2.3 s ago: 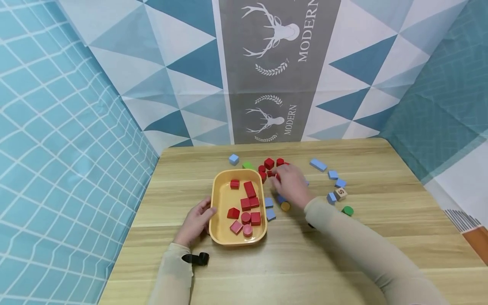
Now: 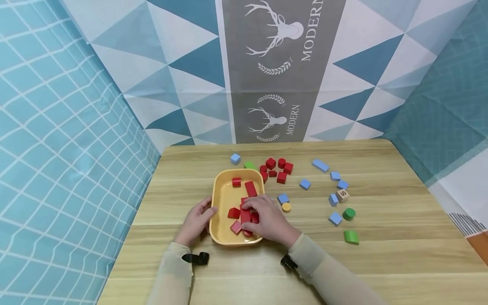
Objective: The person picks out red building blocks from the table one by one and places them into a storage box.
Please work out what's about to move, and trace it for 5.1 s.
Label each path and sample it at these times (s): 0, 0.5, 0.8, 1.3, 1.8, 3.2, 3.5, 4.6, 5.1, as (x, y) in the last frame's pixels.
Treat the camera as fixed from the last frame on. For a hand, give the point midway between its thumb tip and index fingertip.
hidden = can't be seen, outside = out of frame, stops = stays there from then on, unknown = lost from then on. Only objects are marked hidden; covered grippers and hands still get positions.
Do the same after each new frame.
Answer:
red rectangular block: (246, 217) (248, 212) (249, 210) (243, 208) (235, 207) (233, 210) stops
red house-shaped block: (233, 213) (233, 213) (233, 213) (233, 213) (225, 214) stops
red cube: (281, 177) (281, 177) (281, 177) (281, 177) (281, 177) (280, 178) (283, 182) (252, 202) (253, 202)
right hand: (238, 219) (239, 214) (241, 212) (241, 210) (239, 213) (276, 177) (278, 184) (243, 204) (243, 205)

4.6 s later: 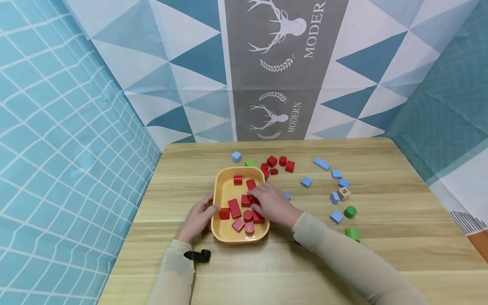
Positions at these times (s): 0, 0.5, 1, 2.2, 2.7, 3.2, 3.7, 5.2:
red cube: (290, 166) (290, 166) (290, 166) hidden hidden hidden (285, 174) (245, 207)
right hand: (245, 202) (245, 202) (244, 203) (276, 166) (274, 171) (276, 171) (285, 173) (238, 211)

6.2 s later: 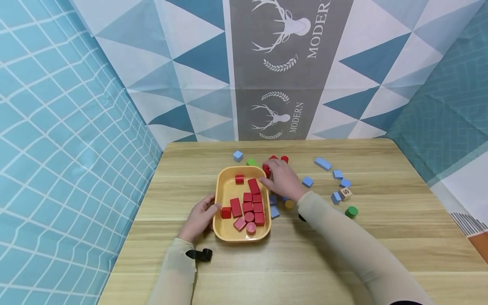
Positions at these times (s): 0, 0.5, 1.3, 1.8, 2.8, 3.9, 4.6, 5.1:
red house-shaped block: hidden hidden (276, 172) (276, 179) hidden (227, 204) stops
right hand: (258, 173) (261, 168) (272, 174) (274, 178) (267, 184) (243, 176) (260, 174) (267, 170)

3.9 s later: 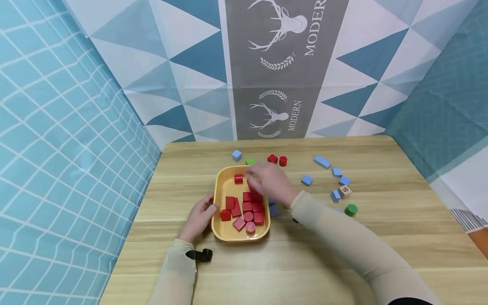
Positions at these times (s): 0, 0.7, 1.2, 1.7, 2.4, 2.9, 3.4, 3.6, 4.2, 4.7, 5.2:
small red block: hidden (266, 172) (266, 167) (237, 191) stops
right hand: (242, 176) (259, 174) (266, 169) (233, 192) (232, 196) (253, 159) (259, 164) (259, 169) (255, 163) (235, 189) (236, 190)

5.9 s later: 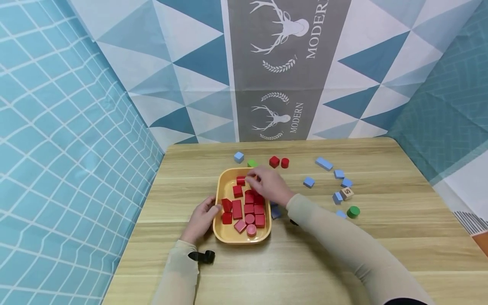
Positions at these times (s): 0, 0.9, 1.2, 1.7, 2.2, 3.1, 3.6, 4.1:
red cube: (274, 161) (271, 170) (255, 160) (243, 187) stops
red cylinder: (285, 163) (285, 163) (285, 163) (285, 163) (285, 163) (285, 163) (285, 172) (283, 173)
right hand: (242, 178) (266, 170) (246, 163) (235, 188) (238, 189) (243, 181) (278, 174) (274, 174)

